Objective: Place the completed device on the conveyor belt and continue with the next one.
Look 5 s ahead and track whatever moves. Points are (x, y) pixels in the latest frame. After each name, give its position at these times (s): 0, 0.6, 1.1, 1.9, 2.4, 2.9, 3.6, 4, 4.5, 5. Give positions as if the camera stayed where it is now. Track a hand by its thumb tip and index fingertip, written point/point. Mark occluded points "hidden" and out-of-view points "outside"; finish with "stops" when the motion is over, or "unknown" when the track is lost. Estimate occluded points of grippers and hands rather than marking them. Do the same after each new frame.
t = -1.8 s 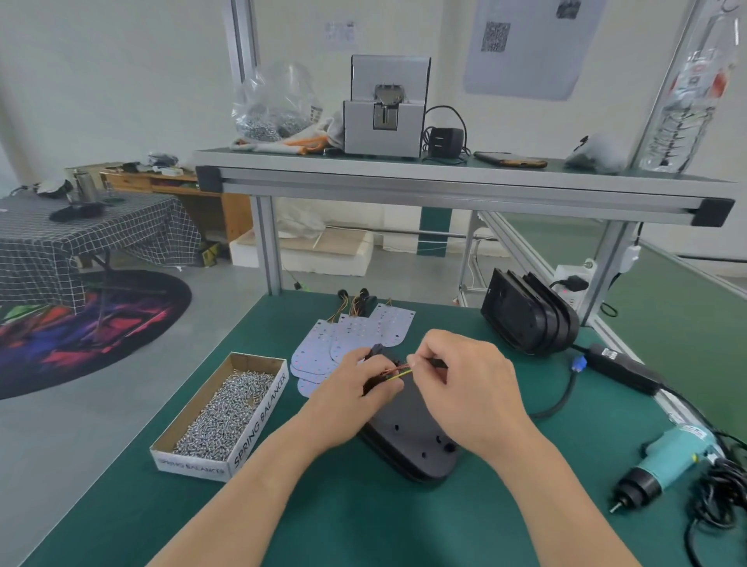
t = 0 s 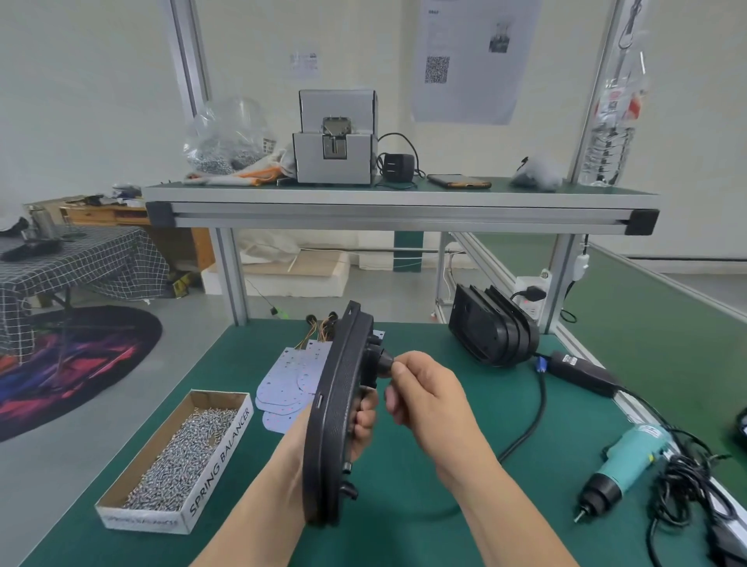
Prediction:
black lamp base with white LED circuit board and cable: (338, 415) (346, 418) (358, 428) (390, 468) (396, 465) (402, 462) (401, 461) (400, 462) (395, 461) (393, 456)
right hand: (395, 367)/(388, 388) (388, 381)/(381, 366) (391, 386)/(400, 388) (406, 404)/(401, 407) (407, 416)/(403, 416) (415, 420)/(409, 423) (413, 421)/(409, 424) (414, 421)/(408, 423) (414, 424)/(409, 419) (566, 412)/(594, 420)

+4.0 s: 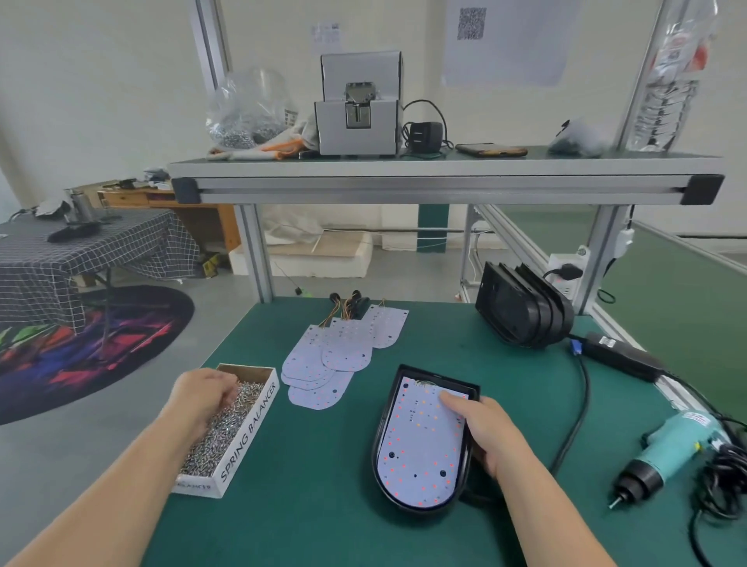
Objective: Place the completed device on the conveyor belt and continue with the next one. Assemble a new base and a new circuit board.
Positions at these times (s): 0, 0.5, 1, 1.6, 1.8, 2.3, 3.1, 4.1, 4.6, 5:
teal electric screwdriver: (670, 454) (670, 454) (670, 454) (633, 432) (630, 412) (555, 349) (536, 329) (528, 327) (542, 341) (548, 330)
left hand: (231, 384)/(234, 386) (396, 381)/(390, 384) (440, 409)/(445, 410) (440, 405)/(443, 403) (440, 400)/(440, 400) (434, 408)/(440, 406) (432, 410)/(438, 404) (430, 413)/(433, 404) (436, 412)/(437, 403) (437, 409)/(438, 396)
right hand: (439, 400)/(434, 402) (439, 403)/(434, 398) (604, 396)/(635, 406) (607, 433)/(620, 433) (608, 380)/(595, 390) (522, 327)/(530, 317) (503, 308)/(510, 316) (494, 306)/(500, 318) (512, 318)/(521, 336) (517, 309)/(525, 325)

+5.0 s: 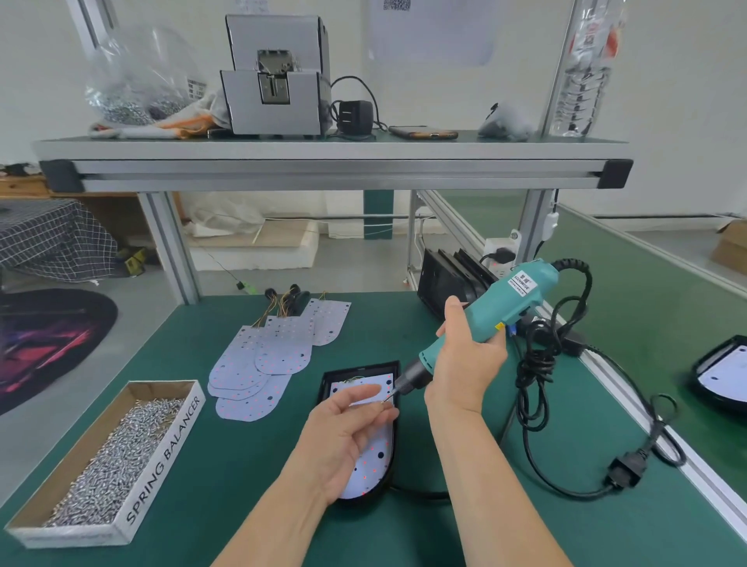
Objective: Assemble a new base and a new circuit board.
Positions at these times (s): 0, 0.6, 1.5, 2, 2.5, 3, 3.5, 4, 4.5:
black lamp base with white LED circuit board and cable: (361, 433) (359, 434) (380, 432) (380, 430) (382, 429) (363, 427) stops
teal electric screwdriver: (481, 320) (471, 301) (450, 306) (448, 305) (454, 311) (493, 351) (500, 354) (486, 360) (492, 359)
left hand: (377, 408)/(378, 393) (360, 407)/(311, 412) (373, 408)/(349, 417) (374, 409)/(353, 418) (374, 408)/(357, 419) (296, 420)/(308, 413) (341, 405)/(343, 430) (352, 453)/(363, 450) (363, 439)/(372, 441)
right hand: (452, 299)/(461, 315) (446, 276)/(449, 297) (427, 293)/(435, 308) (421, 295)/(431, 314) (428, 298)/(433, 314) (466, 324)/(474, 342) (479, 317)/(474, 338) (459, 324)/(461, 346) (464, 323)/(461, 346)

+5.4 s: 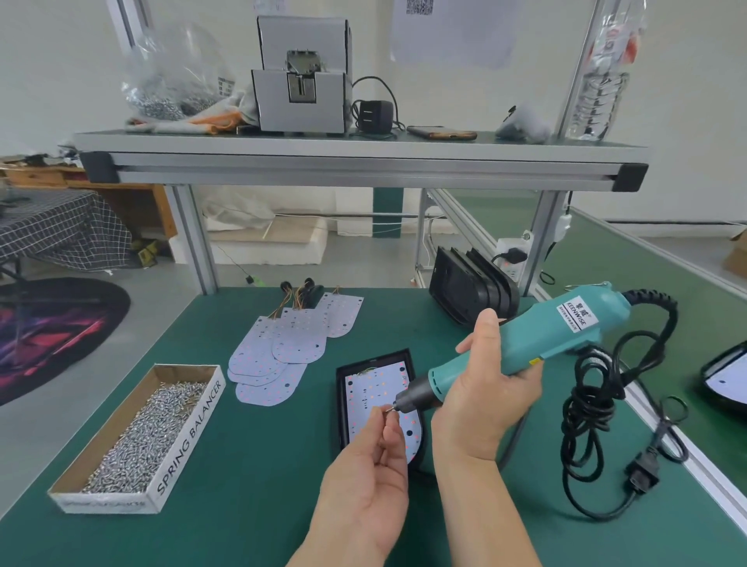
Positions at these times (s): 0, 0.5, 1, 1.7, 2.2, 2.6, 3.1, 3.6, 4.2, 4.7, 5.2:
black lamp base with white LED circuit board and cable: (378, 412) (378, 412) (378, 412) (391, 415) (392, 417) (392, 416) (393, 417) (393, 417) (389, 423) stops
teal electric screwdriver: (518, 343) (528, 343) (532, 335) (458, 343) (458, 345) (458, 346) (445, 345) (444, 349) (460, 346) (510, 316) (524, 316)
left hand: (389, 413)/(399, 413) (390, 418)/(399, 414) (366, 401)/(397, 408) (382, 405)/(342, 414) (381, 405)/(348, 413) (381, 406)/(348, 413) (382, 403)/(347, 411) (382, 405)/(347, 413) (367, 400)/(331, 415) (369, 401)/(372, 395) (387, 403)/(388, 398)
right hand: (491, 312)/(487, 338) (497, 311)/(492, 333) (506, 301)/(499, 322) (427, 326)/(433, 346) (424, 333)/(433, 353) (424, 333)/(433, 355) (412, 333)/(425, 357) (411, 339)/(420, 361) (421, 325)/(426, 340) (477, 285)/(480, 305) (488, 285)/(489, 302)

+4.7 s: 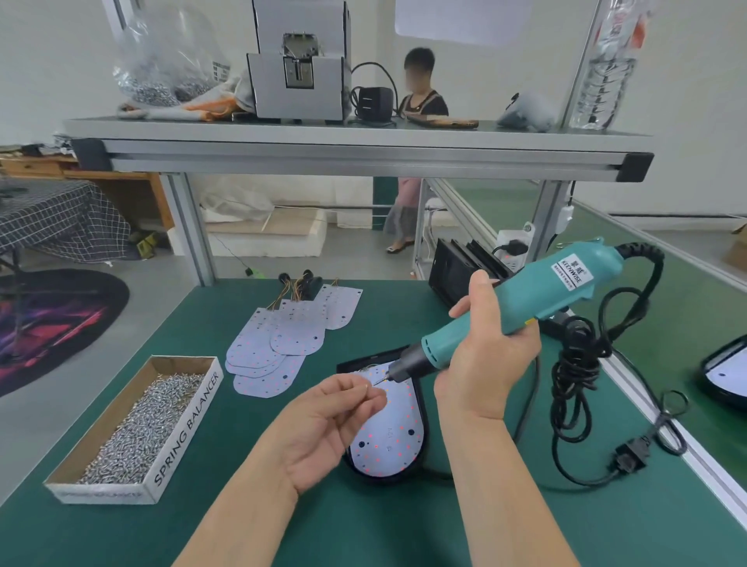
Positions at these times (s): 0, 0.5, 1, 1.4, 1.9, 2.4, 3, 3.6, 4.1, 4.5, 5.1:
black lamp base with white LED circuit board and cable: (384, 416) (384, 416) (384, 416) (384, 416) (382, 417) (404, 418) (400, 420) (400, 422) (396, 414) (368, 412) (375, 407)
teal electric screwdriver: (511, 307) (528, 307) (531, 309) (525, 307) (508, 280) (438, 280) (417, 286) (411, 288) (536, 312) (583, 397) (575, 420)
left hand: (367, 393)/(370, 387) (385, 395)/(386, 391) (385, 396)/(387, 392) (385, 390)/(382, 387) (359, 387)/(330, 387) (391, 401)/(388, 399) (394, 399)/(392, 393) (394, 404)/(388, 395) (384, 403)/(373, 395) (352, 403)/(346, 386) (360, 395)/(357, 378)
right hand: (478, 276)/(480, 297) (489, 276)/(489, 294) (490, 279)/(493, 299) (487, 279)/(489, 298) (472, 256)/(474, 274) (411, 268)/(422, 290) (390, 277)/(403, 300) (382, 283)/(396, 304) (509, 291)/(525, 303) (566, 366)/(608, 373) (524, 385)/(530, 368)

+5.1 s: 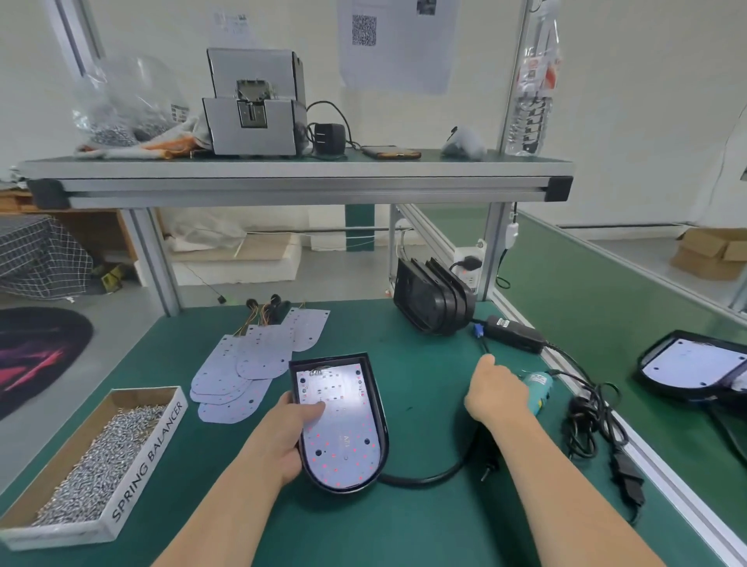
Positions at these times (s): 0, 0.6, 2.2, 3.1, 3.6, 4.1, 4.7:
black lamp base with white LED circuit board and cable: (340, 423) (394, 423) hidden hidden outside outside hidden
left hand: (324, 413)/(321, 396) (381, 407)/(386, 387) unknown
right hand: (481, 391)/(486, 374) (406, 408)/(400, 401) unknown

